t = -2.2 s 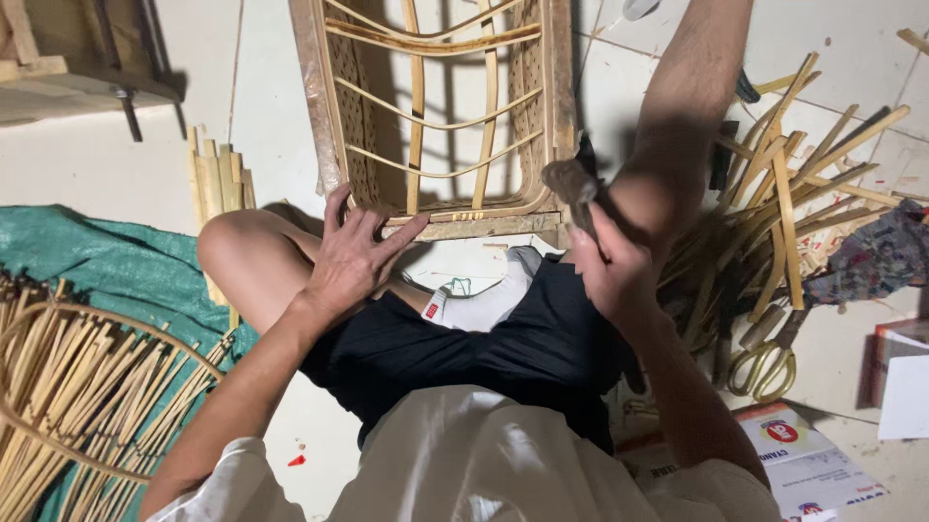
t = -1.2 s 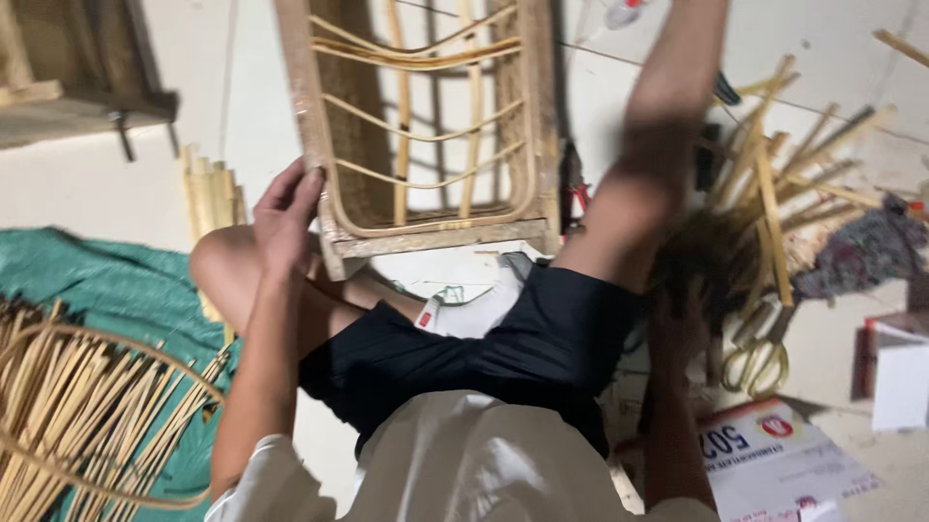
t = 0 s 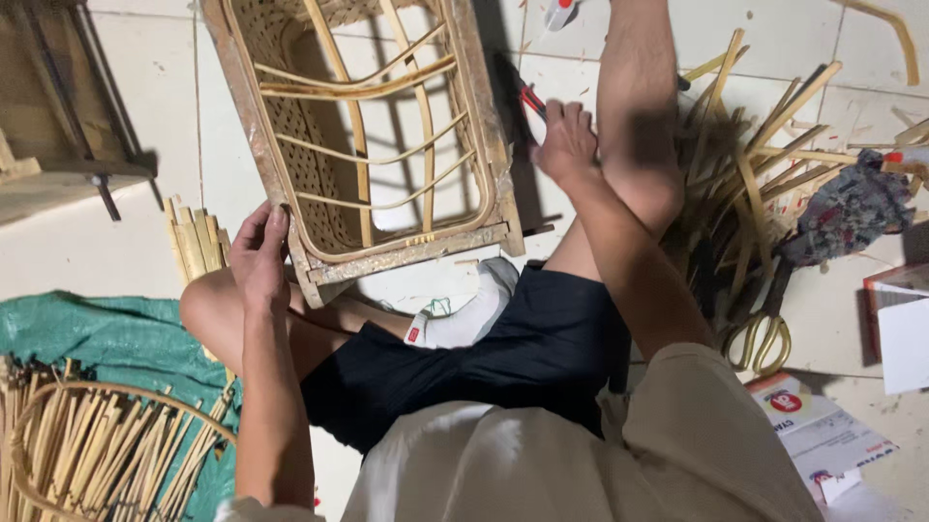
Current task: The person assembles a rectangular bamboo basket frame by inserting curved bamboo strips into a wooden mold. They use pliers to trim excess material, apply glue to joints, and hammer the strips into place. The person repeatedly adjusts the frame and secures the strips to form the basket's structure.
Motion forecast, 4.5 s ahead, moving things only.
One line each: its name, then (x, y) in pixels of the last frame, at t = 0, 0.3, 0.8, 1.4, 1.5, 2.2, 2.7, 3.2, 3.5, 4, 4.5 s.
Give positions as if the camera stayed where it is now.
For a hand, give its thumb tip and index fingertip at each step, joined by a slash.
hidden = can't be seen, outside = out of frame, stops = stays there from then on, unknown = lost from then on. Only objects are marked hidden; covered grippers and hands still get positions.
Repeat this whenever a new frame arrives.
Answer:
wooden mold with bamboo basket: (370, 116) (376, 118) (347, 121) (358, 114) (355, 111) (359, 111) (349, 117) (338, 125) (333, 127) (345, 131) (335, 132)
red-handled pliers: (530, 99) (526, 97) (538, 104) (304, 25) (299, 11) (308, 7) (324, 72) (257, 87) (246, 88) (233, 94) (269, 221)
left hand: (279, 221)/(276, 208) (280, 216)/(274, 203) outside outside outside outside (213, 83)/(193, 61) (243, 155)/(229, 128) (242, 161)/(226, 132) (249, 163)/(233, 136) (299, 279)/(280, 250)
right hand: (538, 156)/(548, 113) (536, 158)/(549, 110) (560, 124)/(561, 130) (359, 73)/(363, 66) (357, 67)/(355, 64) (373, 47)/(380, 71) (414, 139)/(395, 121) (349, 111)/(355, 101) (338, 109)/(363, 104) (312, 115)/(351, 102) (394, 224)/(406, 213)

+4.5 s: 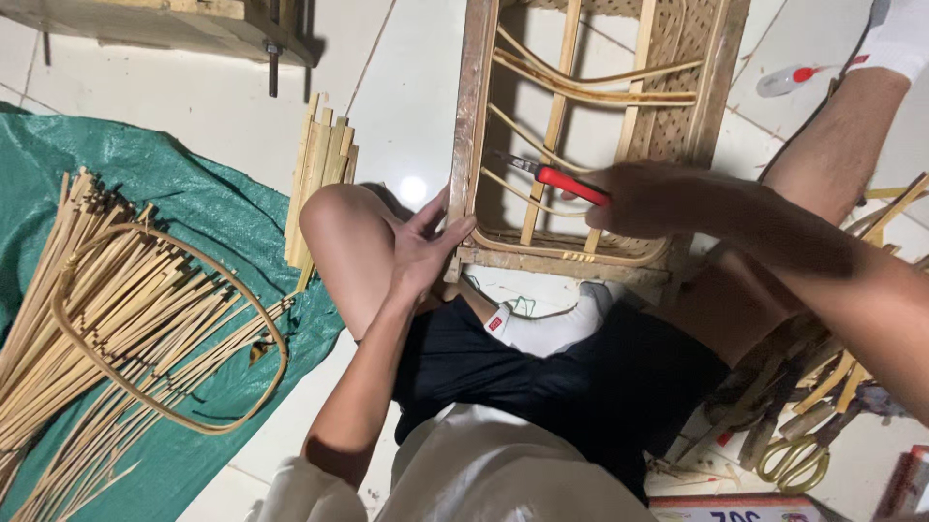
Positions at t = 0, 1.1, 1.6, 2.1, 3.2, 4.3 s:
wooden mold with bamboo basket: (592, 101) (623, 131) (622, 116) (597, 116) (623, 72) (605, 87)
red-handled pliers: (555, 178) (869, 328) (856, 298) (653, 239) (775, 178) (727, 173)
glue bottle with red cap: (784, 80) (784, 80) (784, 80) (784, 80) (784, 80) (857, 14)
left hand: (469, 223)/(453, 186) (534, 278)/(560, 251) (557, 306)/(554, 299) (503, 232)/(509, 258) (473, 155)/(457, 130) (476, 193)/(450, 158)
right hand: (602, 215)/(604, 207) (785, 345)/(768, 331) (774, 327)/(762, 294) (699, 262)/(654, 232) (730, 191)/(723, 210) (844, 16)/outside

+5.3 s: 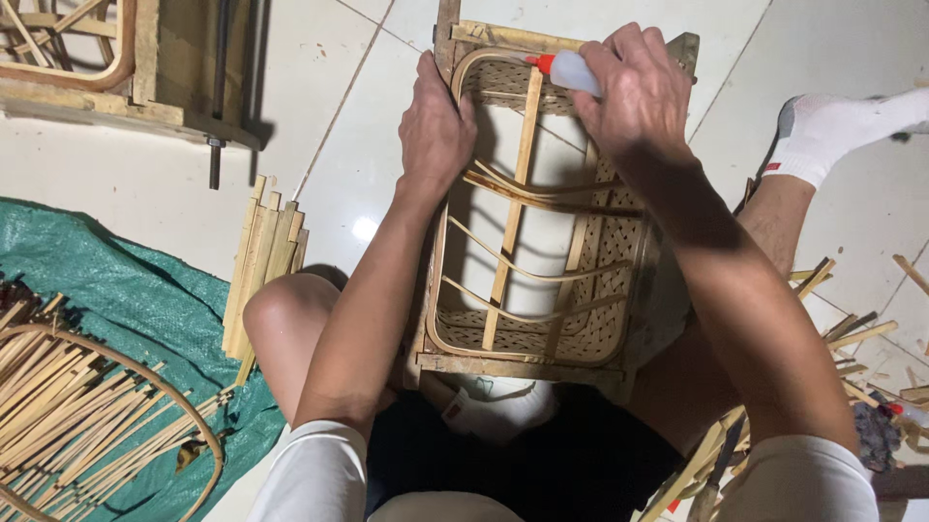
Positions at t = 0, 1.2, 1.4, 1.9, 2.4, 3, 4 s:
wooden mold with bamboo basket: (544, 206) (543, 200) (544, 202) (538, 207) (532, 209) (528, 207) (523, 211)
glue bottle with red cap: (570, 71) (637, 75) (635, 82) (670, 90) (707, 98) (671, 195) (655, 241)
left hand: (463, 101)/(422, 53) (459, 99)/(422, 52) (461, 99)/(424, 51) (455, 103)/(425, 58) (457, 108)/(425, 62) (450, 111)/(420, 70) (446, 116)/(417, 78)
right hand: (584, 92)/(588, 64) (643, 99)/(654, 66) (648, 101)/(657, 71) (681, 113)/(696, 74) (727, 123)/(736, 95) (693, 195)/(667, 200) (674, 234)/(654, 253)

